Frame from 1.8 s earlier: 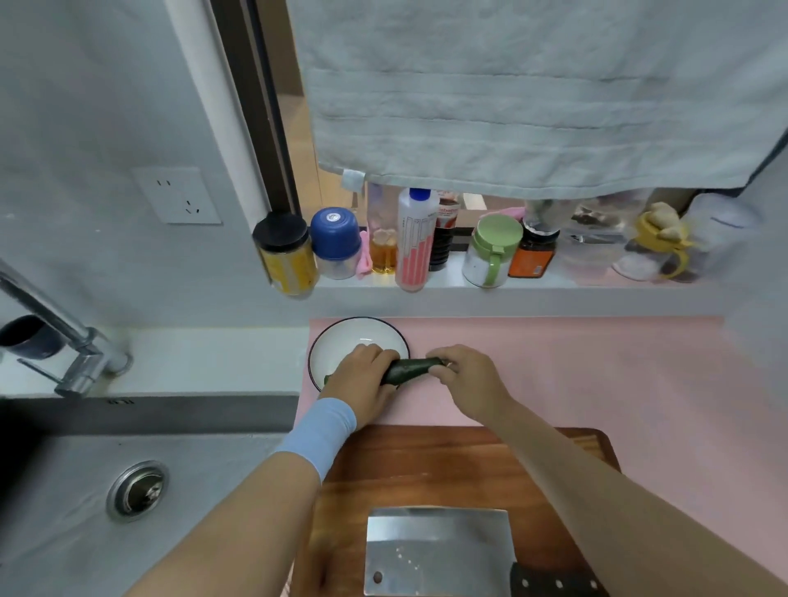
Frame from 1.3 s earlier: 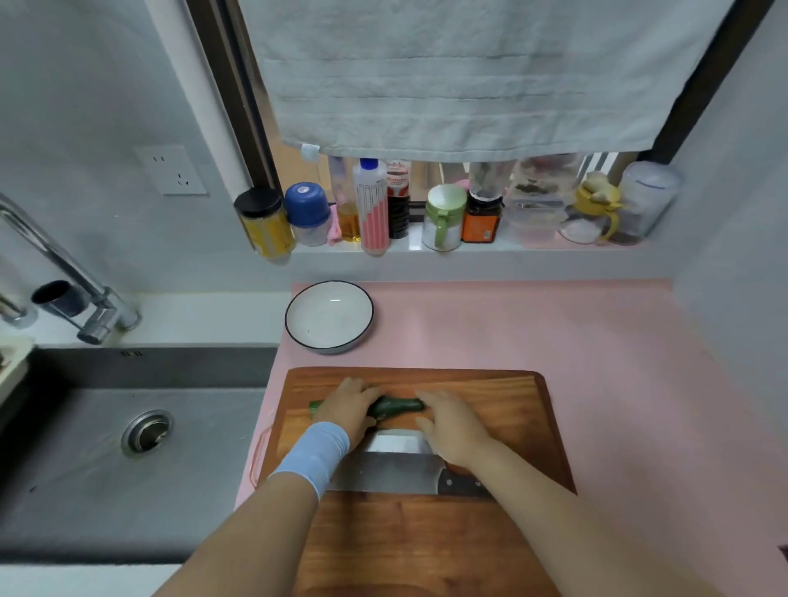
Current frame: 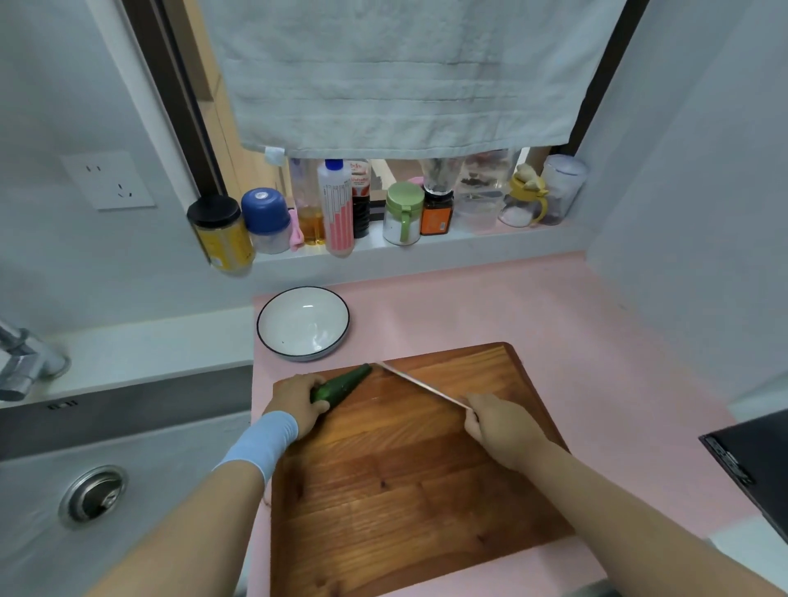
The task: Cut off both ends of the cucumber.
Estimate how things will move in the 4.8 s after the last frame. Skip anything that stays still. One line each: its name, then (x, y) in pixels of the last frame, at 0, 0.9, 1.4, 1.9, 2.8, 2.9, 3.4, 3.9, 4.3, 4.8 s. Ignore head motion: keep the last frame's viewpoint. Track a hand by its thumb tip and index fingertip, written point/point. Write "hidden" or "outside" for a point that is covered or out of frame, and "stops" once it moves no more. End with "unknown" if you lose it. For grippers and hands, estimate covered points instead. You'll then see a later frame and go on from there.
dark green cucumber: (332, 390) (404, 402) (401, 399) (399, 399) (400, 396) (398, 399) (389, 412) (379, 425) (371, 436) (359, 438)
steel cleaver with dark handle: (422, 385) (415, 373) (409, 376) (411, 377) (425, 352) (430, 359) (447, 389) (438, 386) stops
small cucumber tip: hidden hidden hidden hidden hidden (444, 350) (448, 358) (424, 349) (324, 382) (318, 389)
left hand: (326, 402)/(325, 382) (407, 406)/(405, 395) (400, 402)/(403, 391) (399, 399)/(402, 390) (409, 396)/(404, 382) (398, 382)/(401, 372) (445, 366)/(448, 349) (424, 353)/(427, 341) (324, 391)/(330, 381) (353, 411)/(356, 403)
right hand: (468, 411)/(464, 412) (459, 390)/(453, 400) (455, 398)/(456, 411) (452, 388)/(448, 400) (475, 366)/(484, 386) (476, 373)/(460, 374) (482, 410)/(472, 384) (474, 396)/(469, 371) (401, 411)/(370, 392) (379, 442)/(360, 409)

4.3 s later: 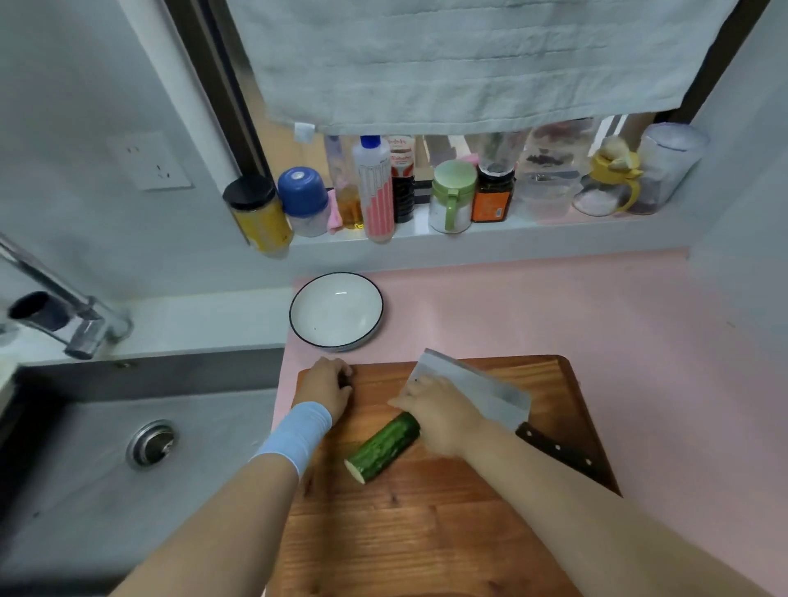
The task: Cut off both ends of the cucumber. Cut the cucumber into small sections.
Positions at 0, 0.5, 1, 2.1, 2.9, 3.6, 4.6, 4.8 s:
dark green cucumber: (384, 446) (370, 447) (405, 440) (438, 434) (433, 432) (431, 429) (419, 446) (418, 446)
steel cleaver with dark handle: (474, 391) (474, 391) (465, 391) (442, 401) (444, 399) (438, 404) (421, 414) (418, 421)
left hand: (343, 389)/(350, 379) (365, 417)/(370, 409) (409, 452)/(400, 431) (438, 441)/(432, 432) (437, 437)/(432, 430) (436, 435)/(429, 428) (410, 458)/(412, 447) (407, 456)/(409, 445)
right hand: (420, 423)/(389, 398) (392, 453)/(377, 413) (499, 439)/(500, 397) (485, 459)/(481, 471) (489, 452)/(484, 449) (475, 459)/(482, 479) (462, 473)/(464, 499) (462, 485)/(465, 506)

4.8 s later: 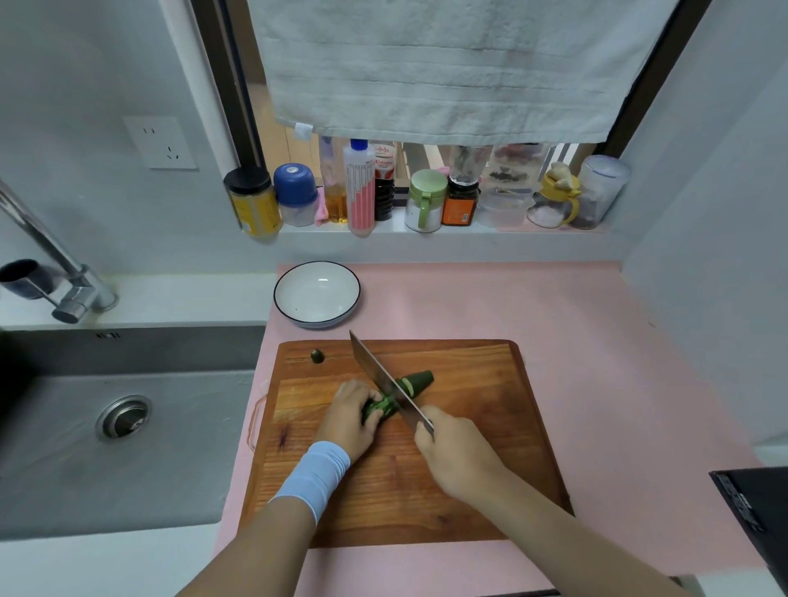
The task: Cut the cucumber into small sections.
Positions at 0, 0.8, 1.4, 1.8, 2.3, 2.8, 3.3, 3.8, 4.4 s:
steel cleaver with dark handle: (388, 380) (388, 375) (383, 381) (385, 386) (384, 378) (368, 391) stops
left hand: (377, 412)/(379, 401) (378, 414)/(380, 401) (376, 411)/(378, 399) (376, 410)/(377, 399) (356, 423)/(354, 407) stops
right hand: (421, 420)/(423, 437) (433, 408)/(426, 418) (414, 423)/(417, 437) (414, 425)/(416, 439) (417, 416)/(417, 439) (405, 429)/(406, 451) (402, 426)/(403, 440) (403, 426)/(403, 432) (395, 433)/(396, 446)

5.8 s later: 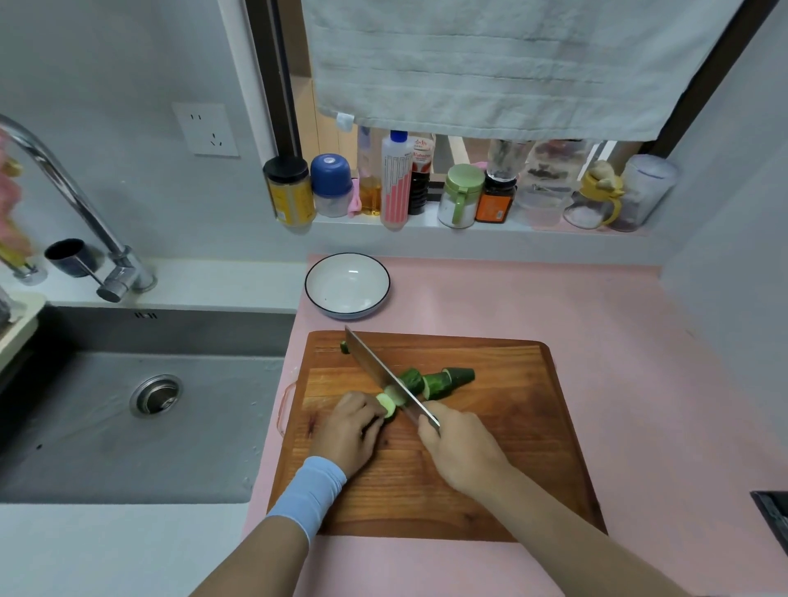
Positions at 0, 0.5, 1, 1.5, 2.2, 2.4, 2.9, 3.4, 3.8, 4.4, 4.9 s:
steel cleaver with dark handle: (388, 377) (385, 389) (381, 386) (379, 389) (384, 378) (391, 362) (401, 342) (413, 320) (405, 321) (413, 314) (455, 304)
halved cucumber chunk: (387, 404) (388, 409) (387, 412) (385, 412) (381, 407) (380, 403) (384, 401) (381, 357) stops
halved cucumber chunk: hidden hidden hidden hidden hidden hidden hidden (366, 415) (366, 415) (378, 351) (427, 344)
left hand: (379, 421)/(385, 416) (380, 421)/(383, 420) (381, 420)/(382, 422) (382, 418)/(384, 421) (382, 425)/(375, 406) (388, 423)/(369, 388) (395, 409)/(387, 378) (384, 362)/(388, 339) (381, 387)/(383, 367) (383, 366)/(384, 344) (432, 350)/(431, 333)
right hand: (423, 415)/(424, 432) (422, 424)/(426, 440) (420, 426)/(423, 439) (415, 429)/(418, 439) (415, 412)/(420, 435) (425, 396)/(425, 422) (432, 378)/(432, 403) (441, 356)/(442, 378) (433, 355)/(433, 379) (441, 350)/(441, 373) (481, 339)/(485, 361)

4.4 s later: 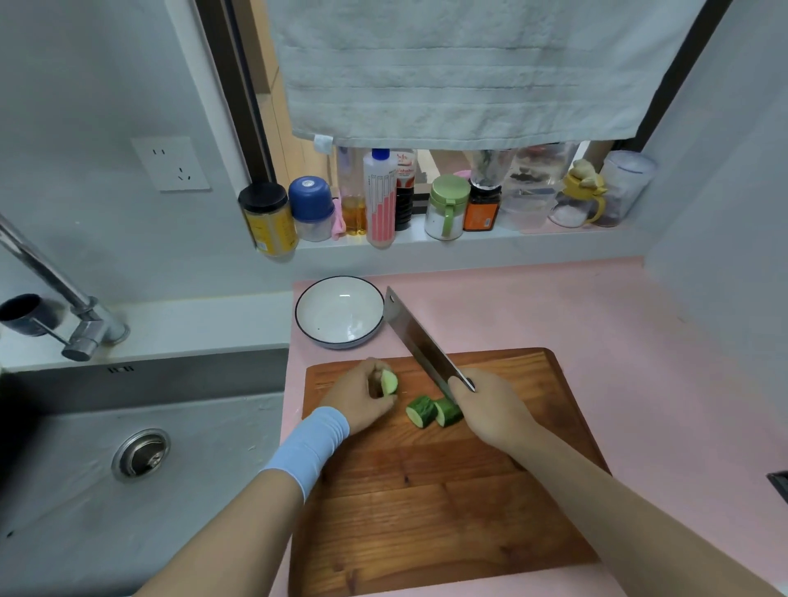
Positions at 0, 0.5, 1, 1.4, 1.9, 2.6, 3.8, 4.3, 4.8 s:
steel cleaver with dark handle: (424, 342) (464, 325) (447, 333) (441, 358) (416, 411) (413, 434) hidden hidden (403, 437)
halved cucumber chunk: (388, 383) (436, 366) (424, 379) stops
short cucumber section: (421, 411) (421, 411) (421, 411) (418, 414) (399, 446) (400, 443) hidden hidden (397, 456)
left hand: (395, 399)/(393, 374) (441, 372)/(438, 354) (424, 375)/(420, 372) (424, 425)/(419, 401) (388, 460)/(401, 432) (393, 465)/(400, 450) unknown
right hand: (458, 378)/(462, 403) (495, 358)/(503, 382) (478, 366)/(488, 388) (475, 396)/(477, 422) (458, 441)/(476, 465) (453, 462)/(462, 487) unknown

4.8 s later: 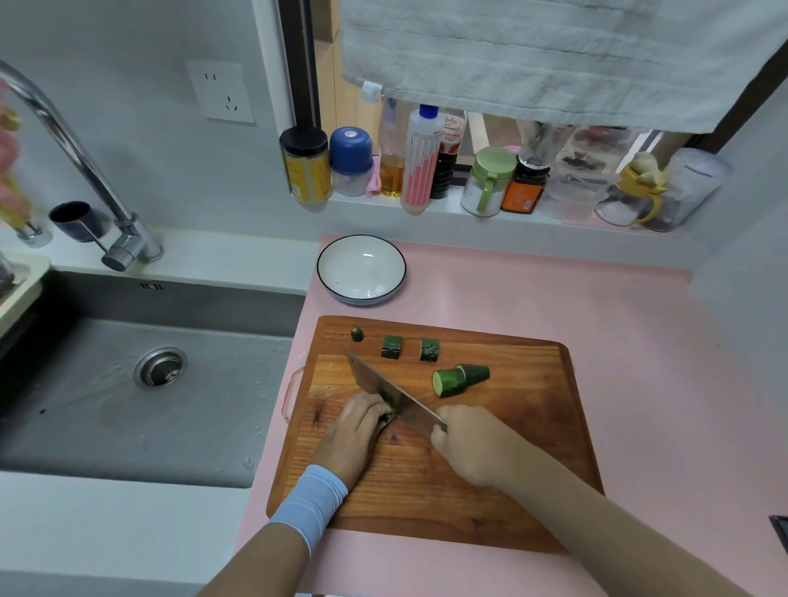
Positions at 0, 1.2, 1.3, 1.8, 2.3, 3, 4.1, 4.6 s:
steel cleaver with dark handle: (395, 395) (398, 354) (396, 354) (451, 311) (505, 300) (435, 307) (444, 320) (486, 339)
short cucumber section: (388, 414) (398, 397) (398, 398) (421, 363) (454, 346) (402, 388) (390, 352) (435, 350)
left hand: (381, 419)/(386, 409) (400, 419)/(393, 399) (401, 419)/(393, 401) (429, 375)/(423, 351) (469, 354)/(455, 339) (406, 398)/(415, 371) (393, 361)/(392, 351) (446, 402)/(453, 370)
right hand: (437, 423)/(439, 439) (434, 388)/(436, 414) (432, 387)/(438, 413) (480, 357)/(482, 381) (531, 340)/(531, 359) (463, 349)/(469, 370) (471, 363)/(470, 388) (516, 383)/(516, 408)

